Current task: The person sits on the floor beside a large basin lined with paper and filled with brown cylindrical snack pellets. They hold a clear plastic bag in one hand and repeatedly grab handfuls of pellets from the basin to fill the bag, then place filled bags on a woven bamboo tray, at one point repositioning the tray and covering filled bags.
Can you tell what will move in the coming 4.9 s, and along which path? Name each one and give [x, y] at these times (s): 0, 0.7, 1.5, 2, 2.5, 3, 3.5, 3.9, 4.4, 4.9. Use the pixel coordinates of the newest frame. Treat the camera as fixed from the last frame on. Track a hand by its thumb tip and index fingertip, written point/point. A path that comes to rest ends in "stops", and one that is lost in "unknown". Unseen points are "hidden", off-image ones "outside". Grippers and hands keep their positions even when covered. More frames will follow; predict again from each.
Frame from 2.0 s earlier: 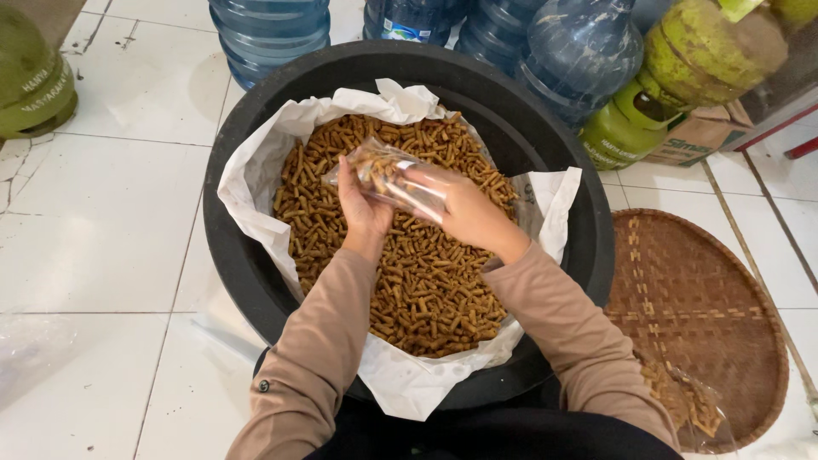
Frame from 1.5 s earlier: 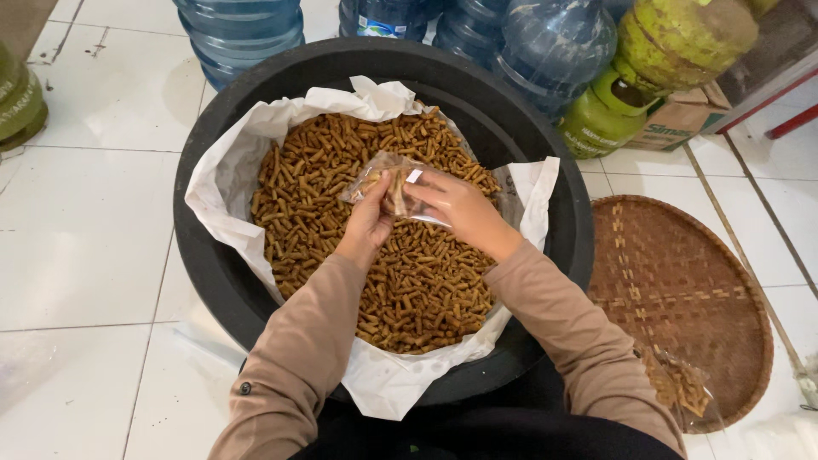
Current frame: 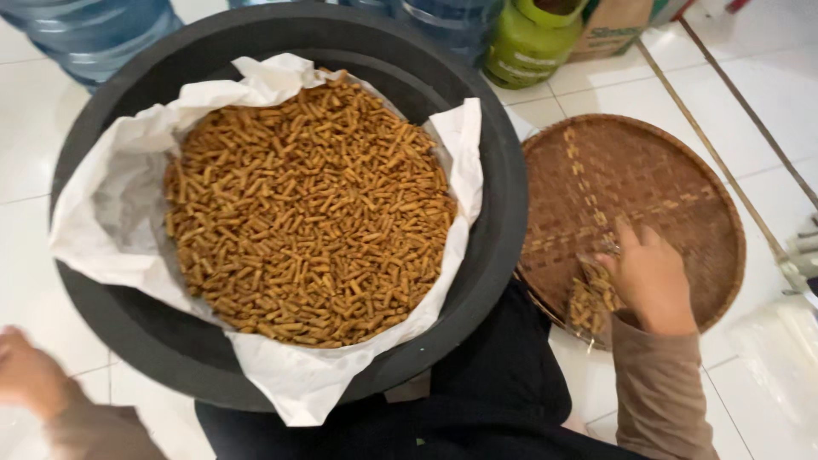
clear plastic snack bag: [606, 284] [639, 290] stops
clear plastic snack bag: hidden hidden [213, 65] [276, 122] [274, 123] [273, 125] [274, 113] [311, 101] [347, 188] [279, 187]
left hand: [80, 311]/[1, 328] [139, 336]/[145, 332] [134, 131]/[148, 135] [302, 156]/[293, 167] [292, 153]/[292, 156] [299, 161]/[293, 150] [307, 166]/[304, 156] [362, 192]/[365, 176] [342, 177]/[312, 147] [197, 159]/[209, 162]
right hand: [598, 263]/[617, 230] [371, 251]/[368, 227] [344, 217]/[334, 192] [326, 195]/[301, 157] [329, 185]/[300, 159] [334, 175]/[316, 152] [343, 162]/[325, 158] [358, 144]/[348, 106] [322, 159]/[309, 137] [378, 219]/[383, 213]

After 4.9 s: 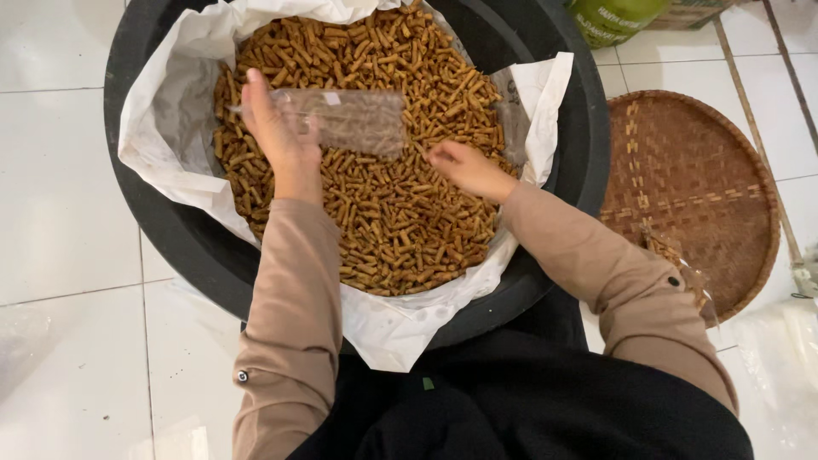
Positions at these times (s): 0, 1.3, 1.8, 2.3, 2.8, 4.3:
clear plastic snack bag: [335, 120] [323, 78] [327, 79] [331, 78] [334, 78] [327, 87]
handful of brown snack pellets: [432, 155] [360, 36] hidden hidden hidden hidden
handful of brown snack pellets: hidden hidden hidden [437, 255] outside hidden
left hand: [260, 74]/[260, 79] [252, 105]/[298, 95] [250, 106]/[293, 89] [253, 105]/[297, 90] [255, 106]/[299, 86] [281, 97]/[294, 73]
right hand: [430, 171]/[432, 164] outside [386, 215]/[402, 182] [440, 269]/[422, 258] [397, 4]/outside [440, 186]/[433, 184]

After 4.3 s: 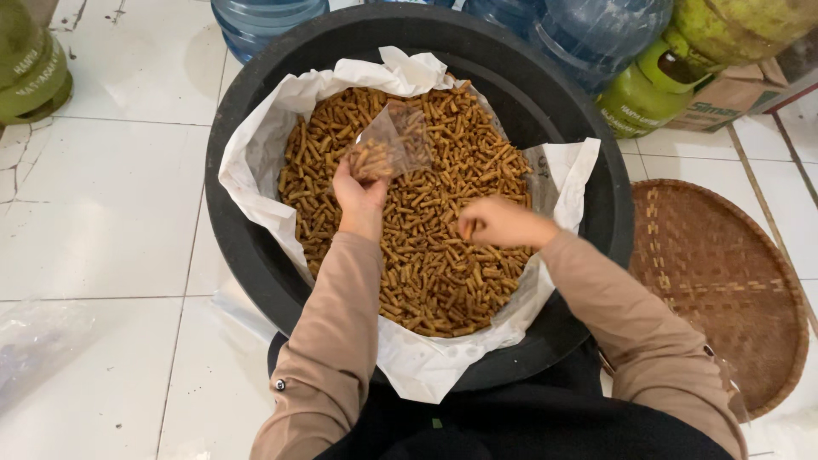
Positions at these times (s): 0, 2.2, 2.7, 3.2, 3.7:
clear plastic snack bag: [387, 143] [727, 378] [739, 372] stops
clear plastic snack bag: hidden hidden hidden [101, 238] [424, 169]
right hand: [470, 240]/[464, 238] [713, 379]/[722, 364] [475, 251]/[464, 221] [448, 248]/[439, 224] [472, 175]/[474, 155]

